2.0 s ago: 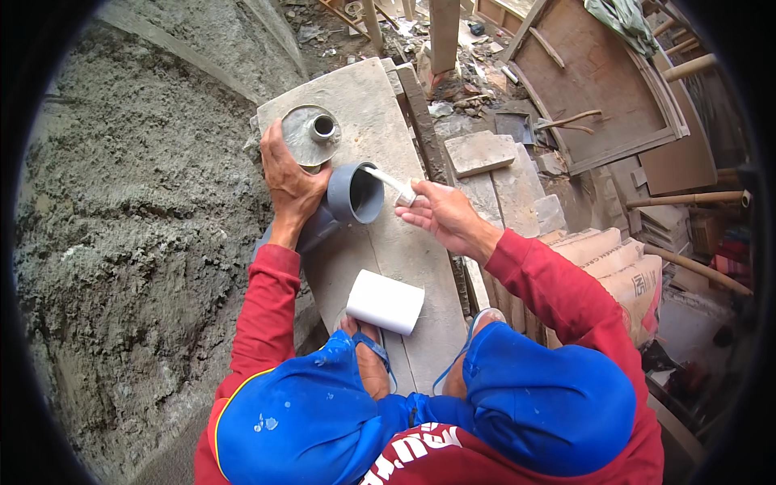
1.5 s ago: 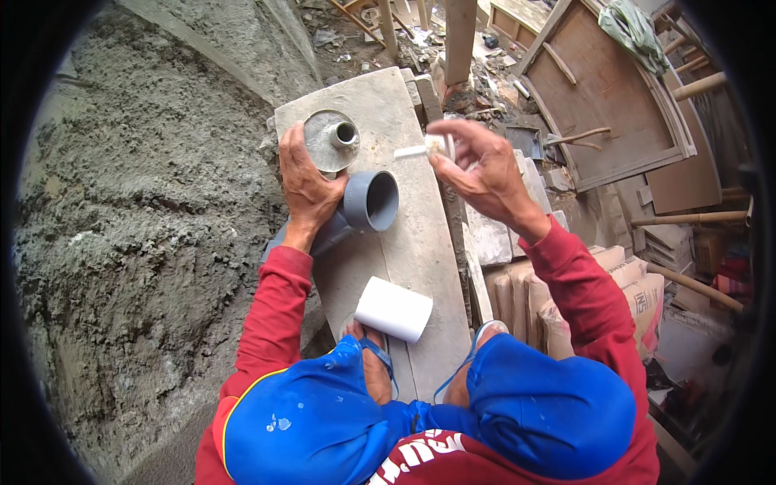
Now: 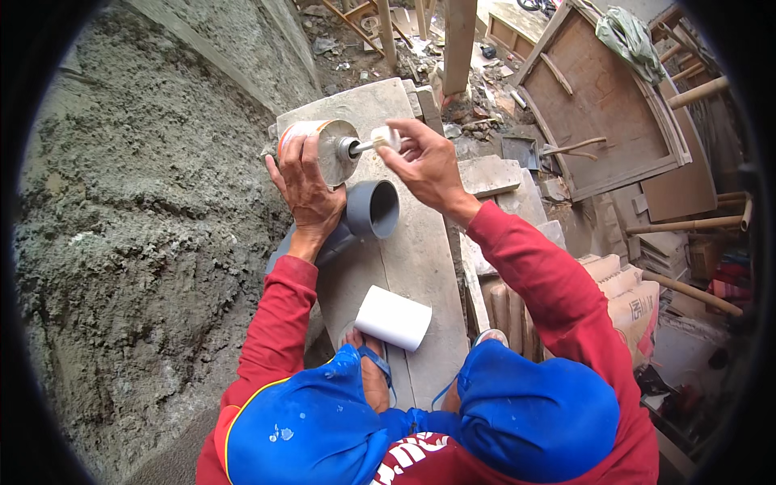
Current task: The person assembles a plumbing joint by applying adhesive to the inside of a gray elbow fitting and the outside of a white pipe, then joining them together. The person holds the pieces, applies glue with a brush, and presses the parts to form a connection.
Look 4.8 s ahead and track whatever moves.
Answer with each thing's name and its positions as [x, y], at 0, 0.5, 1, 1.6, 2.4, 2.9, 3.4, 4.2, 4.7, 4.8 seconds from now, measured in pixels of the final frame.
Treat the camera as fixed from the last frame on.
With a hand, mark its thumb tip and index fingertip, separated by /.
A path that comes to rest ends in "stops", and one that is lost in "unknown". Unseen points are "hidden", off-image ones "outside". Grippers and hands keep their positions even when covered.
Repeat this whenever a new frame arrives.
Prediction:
white cap with glue brush: [378, 141] [389, 144] [428, 179] [400, 211] [403, 219] [399, 187] [399, 210] [402, 205] [395, 213] [397, 213]
right hand: [381, 150]/[386, 123] [406, 136]/[404, 144] [445, 172]/[436, 178] [411, 202]/[412, 203] [411, 215]/[417, 209] [414, 207]/[410, 195] [410, 206]/[410, 202] [419, 202]/[415, 210] [408, 208]/[394, 202] [408, 209]/[394, 198]

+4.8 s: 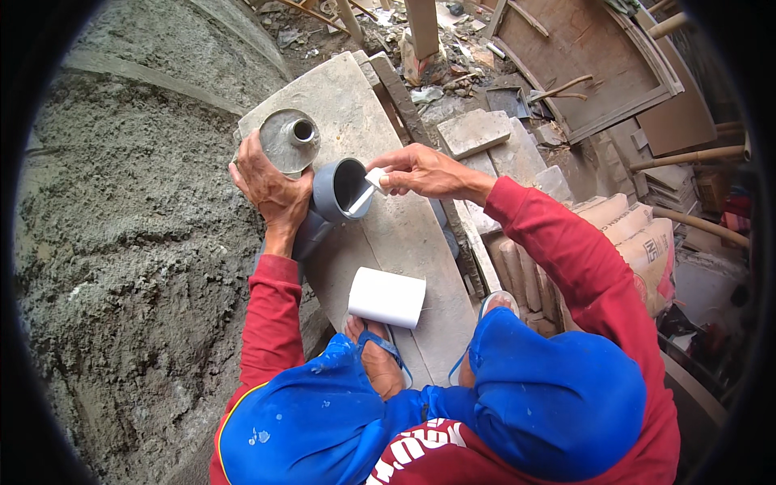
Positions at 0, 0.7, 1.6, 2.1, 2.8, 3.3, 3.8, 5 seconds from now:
white cap with glue brush: [370, 189] [373, 181] [322, 120] [306, 136] [343, 121] [349, 122] [338, 103] [372, 201]
right hand: [379, 182]/[364, 175] [389, 179]/[382, 185] [328, 136]/[322, 108] [317, 145]/[304, 134] [352, 112]/[358, 107] [362, 112]/[365, 118] [344, 120]/[337, 86] [388, 190]/[383, 196]

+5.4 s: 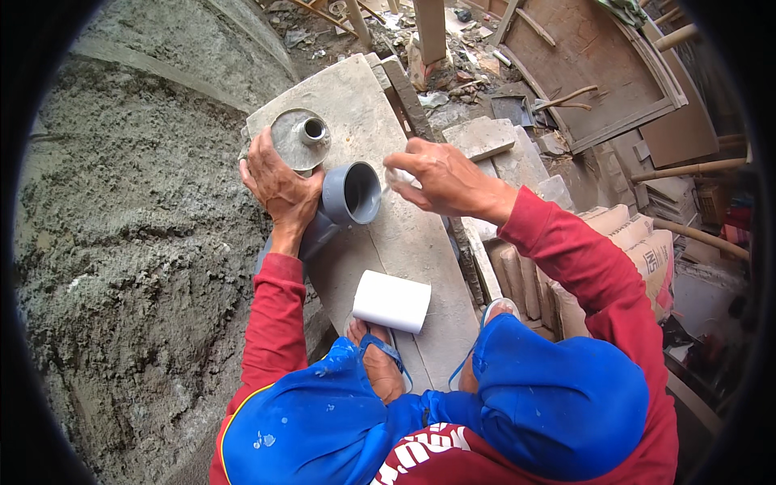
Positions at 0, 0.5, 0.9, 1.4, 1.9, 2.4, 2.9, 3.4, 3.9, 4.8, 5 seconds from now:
white cap with glue brush: [398, 179] [383, 173] [384, 179] [380, 188] [378, 189] [392, 198] [384, 166] [388, 198] [395, 180] [387, 198] [390, 176]
right hand: [394, 184]/[386, 163] [395, 195]/[385, 188] [395, 200]/[384, 187] [391, 175]/[389, 179] [400, 186]/[392, 195] [401, 202]/[398, 187] [396, 191]/[386, 178] [397, 201]/[384, 186] [410, 177]/[406, 186] [392, 195]/[388, 186] [397, 186]/[384, 164]

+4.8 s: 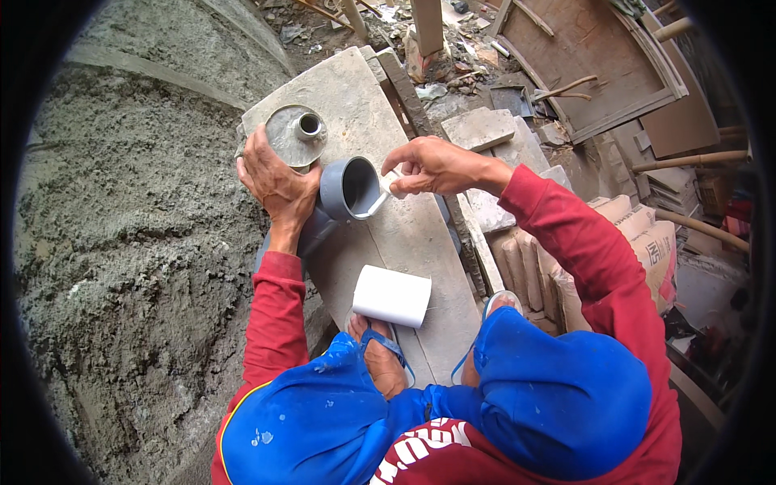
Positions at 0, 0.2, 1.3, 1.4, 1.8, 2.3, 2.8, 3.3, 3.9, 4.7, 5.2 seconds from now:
white cap with glue brush: [384, 192] [387, 169] [324, 128] [321, 130] [319, 131] [356, 121] [402, 152] [380, 175] [389, 197] [386, 185] [388, 170]
right hand: [389, 189]/[386, 179] [395, 179]/[380, 157] [329, 139]/[321, 119] [327, 140]/[319, 123] [334, 142]/[322, 132] [364, 116]/[368, 109] [422, 145]/[415, 142] [392, 176]/[396, 158] [397, 204]/[394, 181] [390, 194]/[381, 169] [402, 169]/[402, 169]

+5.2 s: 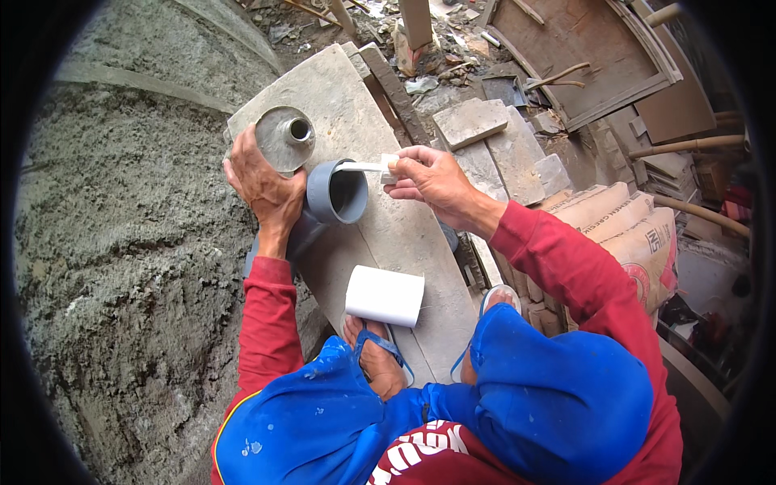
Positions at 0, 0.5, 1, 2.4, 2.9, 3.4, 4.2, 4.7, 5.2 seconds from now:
white cap with glue brush: [375, 167] [367, 193] [370, 166] [364, 186] [381, 188] [378, 185] [387, 168] [329, 116] [304, 130]
right hand: [389, 166]/[389, 165] [382, 188]/[379, 188] [385, 183]/[375, 156] [387, 181]/[380, 190] [386, 198]/[378, 172] [395, 197]/[378, 172] [408, 170]/[406, 174] [336, 131]/[328, 106] [315, 142]/[299, 138]

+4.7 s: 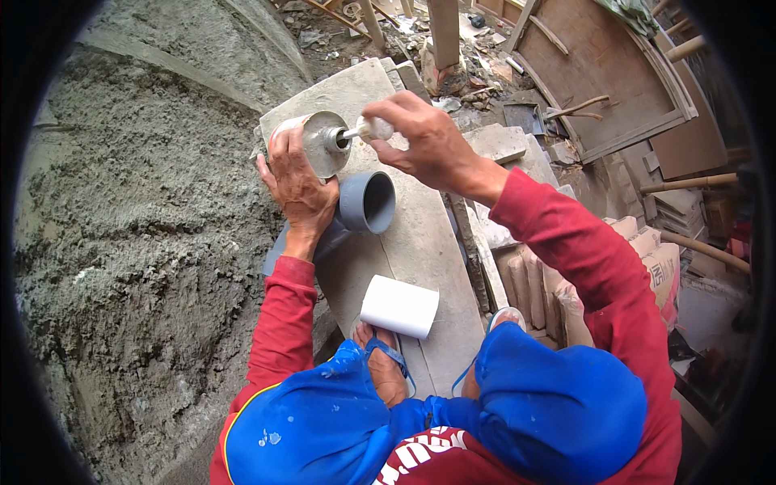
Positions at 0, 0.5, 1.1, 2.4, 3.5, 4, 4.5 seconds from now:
white cap with glue brush: [369, 129] [340, 138] [360, 122] [381, 134] [402, 221] [401, 200] [396, 218]
right hand: [374, 143]/[368, 118] [350, 151]/[335, 145] [362, 131]/[357, 110] [391, 127]/[398, 130] [413, 201]/[413, 214] [419, 198]/[408, 205] [405, 213]/[404, 211]

